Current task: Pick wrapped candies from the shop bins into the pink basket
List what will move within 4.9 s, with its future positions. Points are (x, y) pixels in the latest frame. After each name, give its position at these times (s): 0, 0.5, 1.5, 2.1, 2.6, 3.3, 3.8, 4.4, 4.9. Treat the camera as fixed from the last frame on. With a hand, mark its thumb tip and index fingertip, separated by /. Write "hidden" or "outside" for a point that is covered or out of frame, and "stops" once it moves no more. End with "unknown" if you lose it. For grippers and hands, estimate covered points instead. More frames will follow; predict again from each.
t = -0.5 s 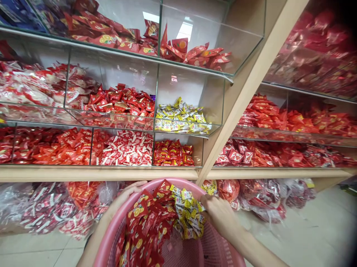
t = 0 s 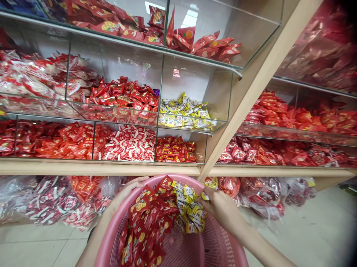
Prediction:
handful of yellow-and-white candies: (204, 197) (188, 192) (188, 192) (189, 192) hidden hidden hidden hidden hidden
right hand: (205, 200)/(204, 199) (192, 208)/(189, 203) (196, 207)/(192, 205) (195, 212)/(192, 206) (192, 202)/(193, 202) (198, 199)/(189, 188) (203, 209)/(188, 205) (199, 208)/(190, 204) (199, 206)/(197, 195)

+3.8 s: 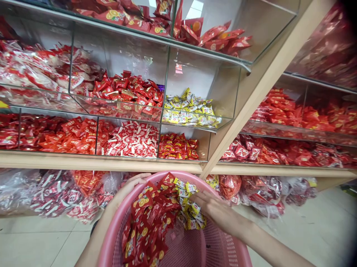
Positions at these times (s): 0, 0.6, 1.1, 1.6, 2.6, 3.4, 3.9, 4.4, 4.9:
right hand: (205, 206)/(190, 201) (201, 205)/(192, 200) (202, 202)/(199, 191) (211, 202)/(208, 202) (213, 207)/(204, 203) (214, 206)/(205, 201) (202, 197)/(198, 198) (199, 188)/(198, 190) (196, 187)/(198, 182)

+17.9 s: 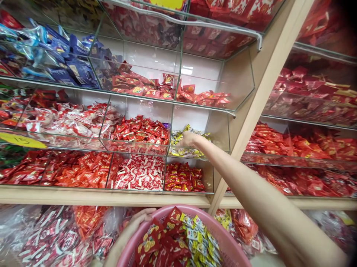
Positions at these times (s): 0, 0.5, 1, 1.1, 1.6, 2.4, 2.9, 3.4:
pink plastic basket: (183, 242) (183, 253) outside outside (179, 264) (178, 264) (178, 265) outside
handful of yellow-and-white candies: (184, 136) (218, 172) (203, 247) (205, 245) (203, 234) (209, 216) (206, 224) (192, 213)
right hand: (174, 147)/(181, 142) (210, 182)/(211, 177) (206, 265)/(195, 242) (208, 258)/(196, 236) (212, 244)/(199, 227) (209, 224)/(207, 216) (209, 233)/(204, 221) (192, 218)/(191, 211)

